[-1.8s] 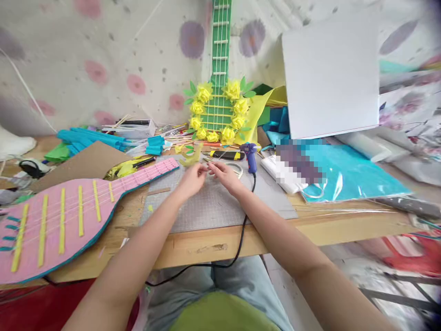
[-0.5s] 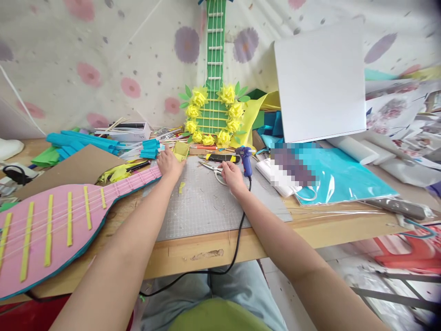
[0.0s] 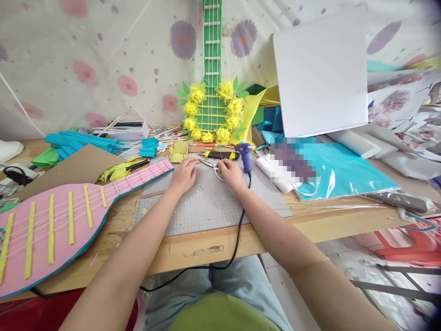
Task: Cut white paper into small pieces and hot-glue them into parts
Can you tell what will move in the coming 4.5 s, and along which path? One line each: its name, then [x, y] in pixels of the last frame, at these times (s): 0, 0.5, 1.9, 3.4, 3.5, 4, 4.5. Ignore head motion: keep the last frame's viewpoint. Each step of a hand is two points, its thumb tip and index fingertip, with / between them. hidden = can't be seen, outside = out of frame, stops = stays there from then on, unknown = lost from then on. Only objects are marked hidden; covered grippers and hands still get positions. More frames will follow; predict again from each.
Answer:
left hand: [196, 168]/[198, 160] [197, 182]/[197, 171] [210, 185]/[204, 173] [190, 171]/[191, 167] [197, 170]/[199, 174] [182, 175]/[188, 171] [170, 171]/[174, 167]
right hand: [219, 162]/[216, 168] [216, 172]/[213, 170] [216, 168]/[211, 164] [202, 160]/[201, 156] [201, 160]/[199, 156] [218, 175]/[224, 168] [210, 169]/[219, 162]

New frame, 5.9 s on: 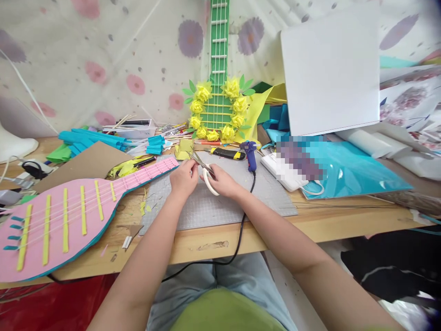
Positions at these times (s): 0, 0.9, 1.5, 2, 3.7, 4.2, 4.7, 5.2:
white-handled scissors: [205, 173] [218, 178] [210, 183] [208, 186] [207, 184] [217, 171] [219, 160] [210, 181]
left hand: [196, 166]/[198, 167] [203, 170]/[205, 171] [199, 169]/[201, 172] [198, 171]/[202, 176] [200, 176]/[202, 182] [194, 175]/[195, 160] [198, 176]/[198, 179] [190, 167]/[188, 170]
right hand: [202, 177]/[207, 175] [207, 184]/[215, 184] [206, 189]/[209, 187] [204, 190]/[208, 188] [204, 188]/[209, 188] [207, 178]/[214, 174] [211, 166]/[218, 161] [204, 187]/[216, 179]

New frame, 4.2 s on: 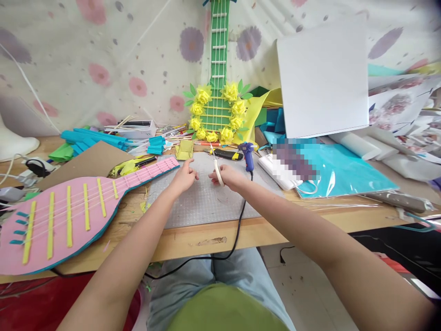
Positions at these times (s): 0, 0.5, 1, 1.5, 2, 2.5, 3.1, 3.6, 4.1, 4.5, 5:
white-handled scissors: [216, 168] [220, 158] [213, 177] [201, 176] [202, 178] [201, 178] [200, 180] [209, 164] [219, 160] [202, 177] [203, 177]
left hand: [194, 174]/[195, 160] [198, 175]/[197, 179] [190, 166]/[188, 169] [197, 168]/[198, 169] [196, 172]/[198, 175] [195, 173]/[196, 175] [193, 176]/[194, 177] [201, 177]/[202, 175] [190, 171]/[184, 175] [196, 169]/[194, 170] [196, 171]/[196, 172]
right hand: [207, 177]/[213, 174] [210, 166]/[217, 161] [204, 185]/[215, 178] [193, 187]/[207, 176] [200, 185]/[204, 186] [198, 185]/[203, 183] [198, 188]/[203, 187] [197, 172]/[205, 168] [210, 159]/[215, 160] [194, 186]/[205, 176] unknown

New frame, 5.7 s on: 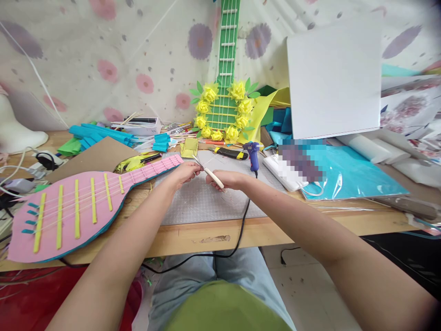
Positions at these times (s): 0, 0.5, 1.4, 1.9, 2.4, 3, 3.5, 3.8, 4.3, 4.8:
white-handled scissors: [210, 175] [208, 175] [204, 176] [204, 177] [215, 167] [214, 164] [215, 165] [217, 167] [229, 173] [229, 173]
left hand: [203, 169]/[201, 172] [201, 171]/[199, 174] [198, 174]/[196, 178] [198, 176]/[196, 179] [191, 165]/[194, 163] [205, 160]/[204, 157] [202, 160]/[201, 158] [201, 156]/[202, 158] [232, 161]/[232, 164] [228, 166]/[227, 167]
right hand: [204, 183]/[211, 184] [199, 183]/[210, 183] [201, 186]/[207, 182] [199, 187]/[206, 184] [214, 177]/[219, 177] [221, 169]/[223, 162] [223, 168]/[223, 163] [221, 169]/[222, 166] [291, 194]/[287, 195] [275, 187]/[271, 189]

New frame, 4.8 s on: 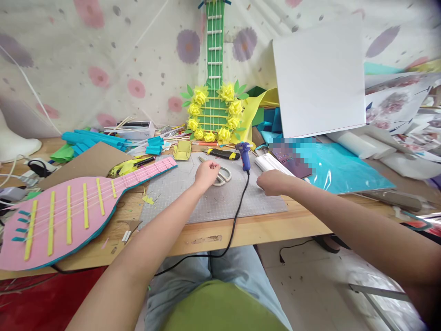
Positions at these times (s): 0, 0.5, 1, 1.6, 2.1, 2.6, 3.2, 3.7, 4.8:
white-handled scissors: [219, 173] [219, 173] [219, 173] [219, 173] [219, 173] [219, 173] [219, 173] [210, 171] [199, 172]
thin white paper strip: hidden [200, 160] [182, 152] [191, 165] [191, 164] [189, 164] [175, 178] [182, 169] [187, 168]
left hand: [219, 167]/[219, 168] [229, 168]/[230, 171] [177, 133]/[180, 139] [192, 137]/[195, 140] [194, 145]/[196, 146] [191, 143]/[194, 147] [190, 147]/[187, 150] [183, 179]/[177, 180] [190, 172]/[186, 172]
right hand: [266, 186]/[263, 188] [204, 161]/[202, 161] [195, 167]/[191, 167] [188, 164]/[191, 168] [190, 172]/[191, 175] [189, 173]/[189, 176] [182, 183]/[185, 176] [214, 177]/[220, 173] [194, 179]/[205, 175]

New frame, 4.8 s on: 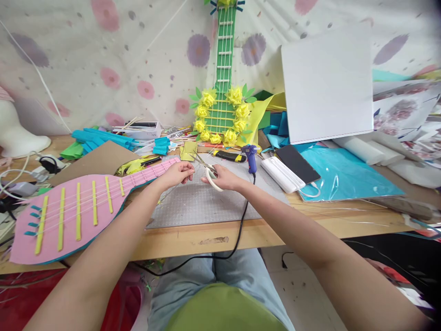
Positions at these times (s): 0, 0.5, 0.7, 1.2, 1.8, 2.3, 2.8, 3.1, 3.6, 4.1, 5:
white-handled scissors: [209, 173] [209, 173] [209, 173] [213, 175] [221, 167] [204, 168] [212, 163] [213, 158] [210, 147] [218, 152] [230, 163]
thin white paper strip: [194, 168] [196, 167] [196, 167] [199, 169] [184, 161] [194, 163] [193, 167] [187, 161] [159, 116] hidden hidden
left hand: [197, 172]/[194, 173] [197, 173]/[203, 167] [196, 173]/[203, 168] [192, 176]/[201, 170] [183, 160]/[185, 160] [192, 158]/[193, 158] [195, 162]/[195, 164] [190, 157]/[188, 158] [175, 126]/[172, 129] unknown
right hand: [201, 180]/[212, 176] [204, 183]/[212, 168] [207, 181]/[213, 170] [208, 182]/[211, 182] [209, 168]/[215, 173] [193, 180]/[201, 173] [200, 172]/[208, 167] [201, 164]/[207, 162] [197, 156]/[205, 155] [207, 164]/[214, 162] [222, 163]/[230, 169]

